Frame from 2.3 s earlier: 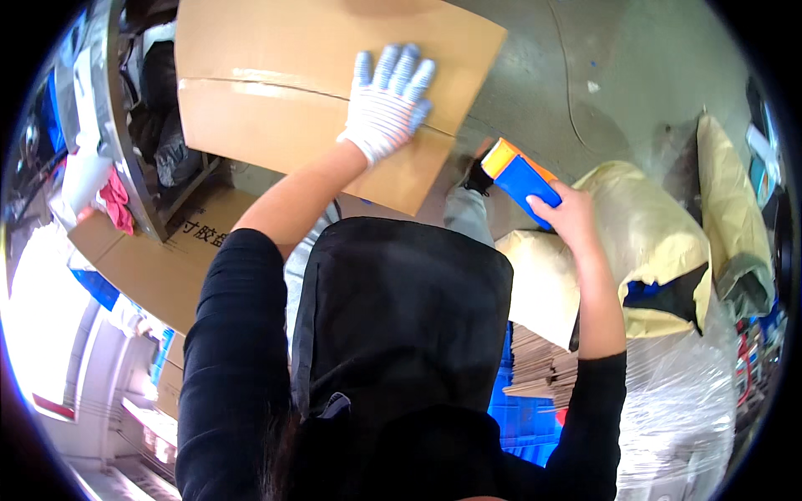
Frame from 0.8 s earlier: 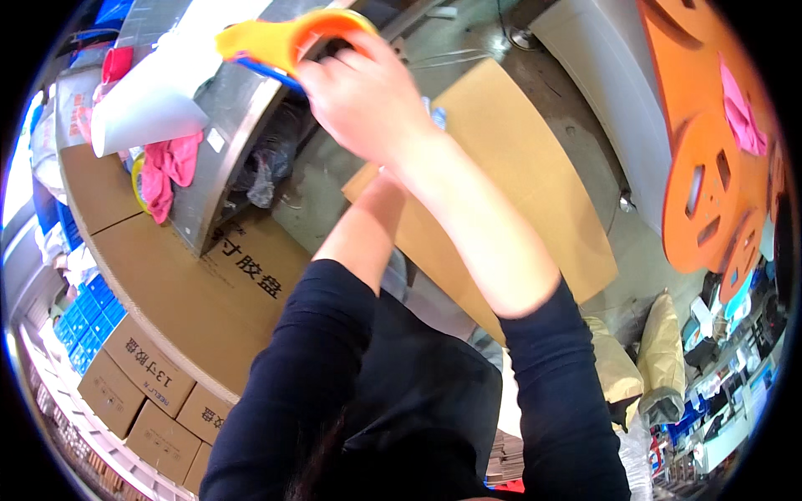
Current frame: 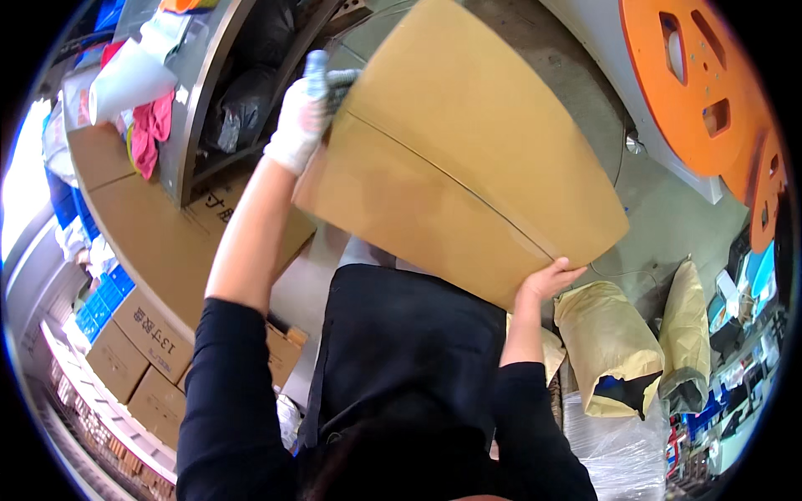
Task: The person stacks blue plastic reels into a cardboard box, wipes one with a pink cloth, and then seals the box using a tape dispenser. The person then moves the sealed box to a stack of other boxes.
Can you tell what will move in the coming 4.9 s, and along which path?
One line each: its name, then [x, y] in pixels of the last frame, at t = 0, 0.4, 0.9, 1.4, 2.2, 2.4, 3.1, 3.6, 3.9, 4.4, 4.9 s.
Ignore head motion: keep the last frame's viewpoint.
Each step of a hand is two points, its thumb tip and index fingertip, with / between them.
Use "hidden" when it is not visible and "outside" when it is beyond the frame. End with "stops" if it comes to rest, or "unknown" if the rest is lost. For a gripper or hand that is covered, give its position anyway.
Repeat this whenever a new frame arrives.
large cardboard box: [457, 169] [512, 194] [424, 270] [309, 408] [249, 434] [226, 425] [144, 458] [125, 429] [129, 431] [115, 424] [115, 423]
left hand: [314, 54]/[353, 81] [389, 87]/[399, 101] [269, 288]/[299, 282] [299, 426]/[313, 410] [292, 451]/[293, 439] [268, 448]/[267, 436] [192, 466]/[188, 457] [195, 474]/[197, 469] [188, 469]/[193, 467] [115, 383]/[110, 403] [114, 390]/[111, 408]
right hand: [568, 255]/[587, 268] [612, 271]/[600, 259] [648, 247]/[628, 238] [603, 483]/[664, 295] [151, 411]/[157, 382] [139, 386]/[150, 364] [78, 453]/[66, 439] [87, 433]/[80, 434] [95, 408]/[90, 411] [99, 367]/[100, 369] [95, 372]/[94, 375]

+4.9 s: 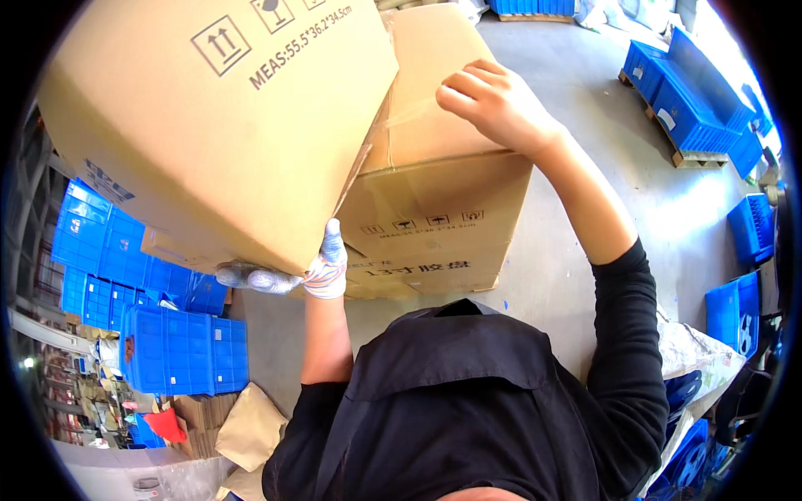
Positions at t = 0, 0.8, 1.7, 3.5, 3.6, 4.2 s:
large cardboard box: [219, 125] [227, 100] [217, 113] [319, 88] [325, 108] [161, 268]
strip of clear tape: [411, 110] [411, 92] [390, 82] hidden hidden hidden
left hand: [342, 214]/[269, 239] [332, 156]/[227, 211] [338, 184]/[263, 229] [395, 211]/[368, 203] [391, 210]/[366, 195] [365, 282]/[354, 234]
right hand: [467, 105]/[458, 97] [456, 76]/[453, 73] [428, 52]/[424, 46] [399, 131]/[393, 84] [456, 185]/[458, 144] [318, 476]/[320, 472]

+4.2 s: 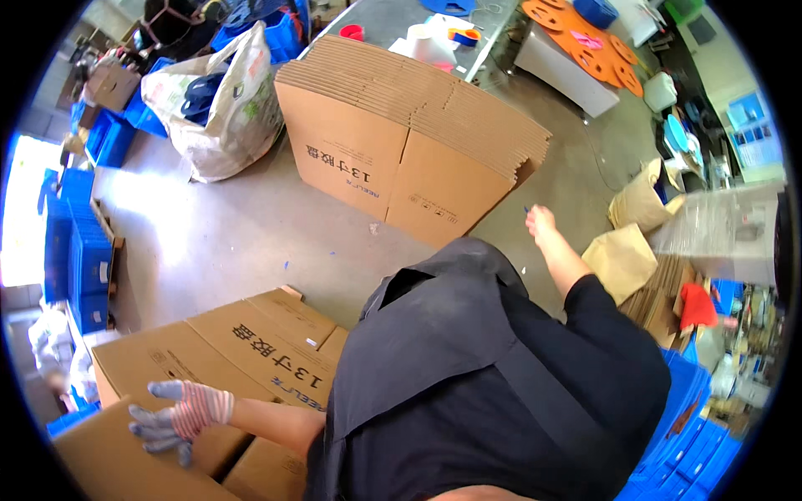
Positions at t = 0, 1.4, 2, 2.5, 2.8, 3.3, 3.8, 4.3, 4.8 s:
large cardboard box: [132, 463] [132, 463] [132, 463] [132, 463] [132, 463] [132, 463] [132, 463] outside outside
orange and blue tape dispenser: [465, 36] [465, 36] [465, 39] [521, 58] [563, 105] [590, 331] [364, 379] [86, 324] [71, 347]
left hand: [146, 382]/[130, 405] [363, 314]/[336, 340] [540, 223]/[516, 217] [527, 142]/[508, 135] [557, 125]/[522, 124] [546, 351]/[544, 343] [458, 467]/[427, 485] outside outside
right hand: [531, 202]/[528, 206] [534, 107]/[531, 106] [464, 56]/[464, 47] [525, 87]/[516, 79] [560, 131]/[555, 120] [576, 300]/[556, 295] [371, 362]/[356, 354] [94, 351]/[85, 330] [81, 363]/[76, 378]

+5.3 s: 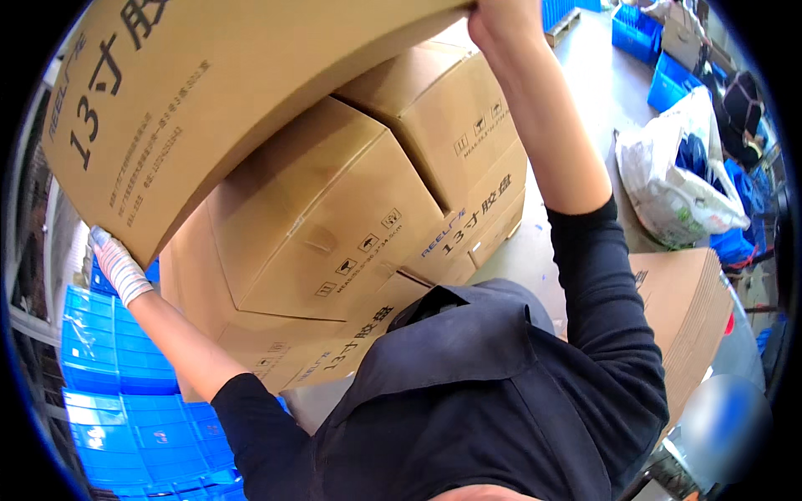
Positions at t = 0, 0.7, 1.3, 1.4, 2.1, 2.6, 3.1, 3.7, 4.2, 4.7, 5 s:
large cardboard box: [200, 81] [221, 60] [216, 83] [209, 88] [245, 59] [272, 26] stops
orange and blue tape dispenser: hidden hidden outside outside outside outside outside [459, 40] [391, 59] [308, 49] [332, 22]
strip of clear tape: hidden hidden hidden hidden outside outside outside [267, 27] [284, 7] outside outside
left hand: [91, 224]/[99, 223] [279, 66]/outside [66, 229]/[68, 213] [91, 222]/[105, 199] [107, 182]/[113, 176] [237, 56]/[199, 36] [370, 16]/outside outside outside outside outside
right hand: outside outside outside outside outside outside outside [486, 58]/[487, 36] [419, 58]/[398, 62] [328, 35]/[295, 39] [334, 16]/[307, 17]

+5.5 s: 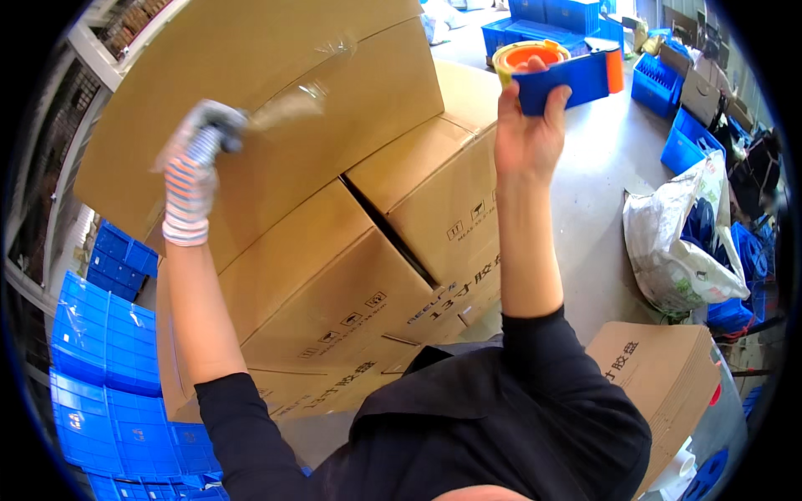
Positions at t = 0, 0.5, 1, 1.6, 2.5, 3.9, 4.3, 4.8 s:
large cardboard box: [257, 113] [257, 113] [257, 113] [257, 113] [257, 113] [257, 113] [299, 73] [365, 13]
orange and blue tape dispenser: [560, 75] [550, 112] [517, 180] [526, 249] [469, 285] [467, 5] [460, 12] outside
strip of clear tape: [251, 120] [506, 279] [513, 301] [521, 327] hidden hidden hidden hidden
left hand: [222, 132]/[241, 124] [454, 318]/[496, 284] [495, 346]/[498, 341] [468, 291]/[478, 275] [442, 226]/[438, 224] [250, 116]/[225, 95] [392, 79]/[385, 31] [391, 69]/[387, 25]
right hand: [563, 87]/[543, 63] [553, 160]/[536, 128] [525, 229]/[540, 204] [563, 256]/[552, 249] [509, 276]/[492, 272] [497, 14]/outside [491, 23]/outside [529, 5]/outside

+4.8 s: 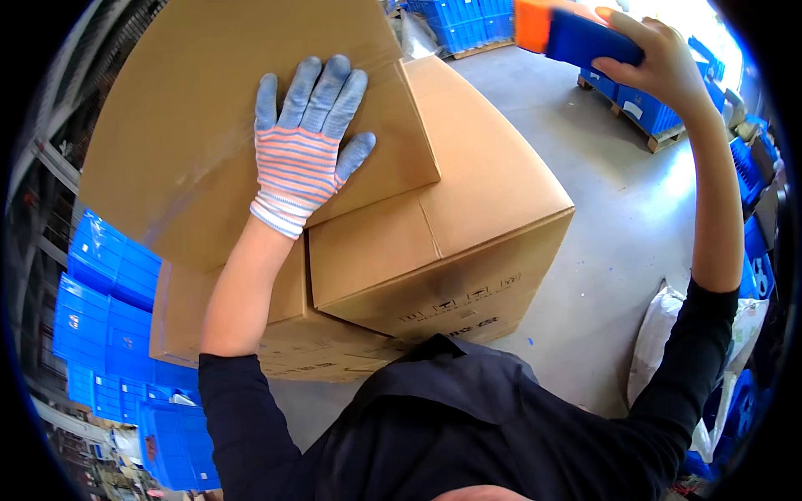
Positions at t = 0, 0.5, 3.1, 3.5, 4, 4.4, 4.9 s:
large cardboard box: [251, 119] [287, 96] [161, 303] [210, 392] [260, 263] [293, 201] [326, 197]
orange and blue tape dispenser: [576, 34] [549, 36] hidden [670, 400] [699, 193] [642, 125] [630, 128]
left hand: [365, 134]/[362, 72] [405, 45]/[382, 24] [74, 341]/[65, 312] [179, 429]/[147, 426] [196, 343]/[165, 320] [214, 308]/[180, 299] [197, 310]/[180, 299]
right hand: [605, 67]/[618, 35] [576, 61]/[583, 31] unknown

